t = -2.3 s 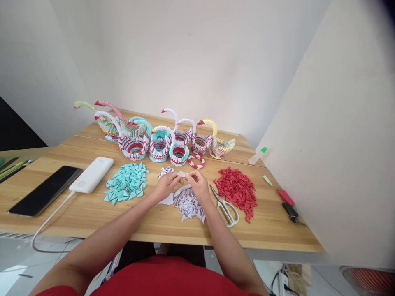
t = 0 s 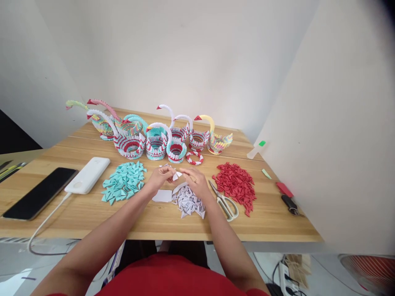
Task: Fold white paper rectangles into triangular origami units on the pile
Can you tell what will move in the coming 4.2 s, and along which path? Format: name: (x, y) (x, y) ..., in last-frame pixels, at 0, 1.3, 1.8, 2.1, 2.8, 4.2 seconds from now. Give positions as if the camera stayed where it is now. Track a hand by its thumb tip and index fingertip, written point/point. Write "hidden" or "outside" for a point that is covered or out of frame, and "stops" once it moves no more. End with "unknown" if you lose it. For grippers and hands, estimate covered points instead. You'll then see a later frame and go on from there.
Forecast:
right hand: (186, 174)/(179, 171) (182, 174)/(184, 181) (183, 175)/(184, 179) (183, 174)/(182, 175) (183, 176)/(182, 177) (187, 172)/(185, 173)

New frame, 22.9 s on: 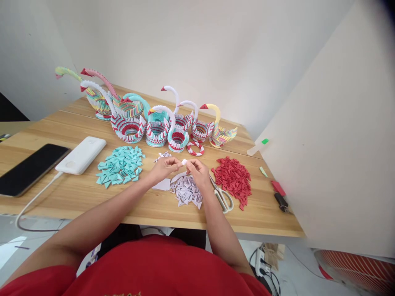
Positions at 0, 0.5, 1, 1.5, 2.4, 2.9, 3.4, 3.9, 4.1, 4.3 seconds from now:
small white folded paper: (184, 162) (183, 162) (182, 163) (180, 162) (183, 164) (184, 165) (185, 164) (184, 165) (177, 159) (176, 154)
left hand: (183, 164)/(179, 169) (182, 164)/(178, 170) (183, 164)/(179, 170) (182, 164)/(180, 168) (181, 167)/(183, 169) (182, 166)/(185, 169) (182, 165)/(183, 169) (183, 165)/(184, 165) (177, 158)/(177, 158) (173, 153)/(174, 155)
right hand: (188, 163)/(187, 166) (187, 162)/(185, 165) (186, 165)/(184, 164) (187, 167)/(179, 161) (186, 165)/(183, 160) (186, 165)/(185, 167) (189, 165)/(188, 164) (186, 165)/(185, 170) (198, 169)/(195, 167) (212, 183)/(210, 181)

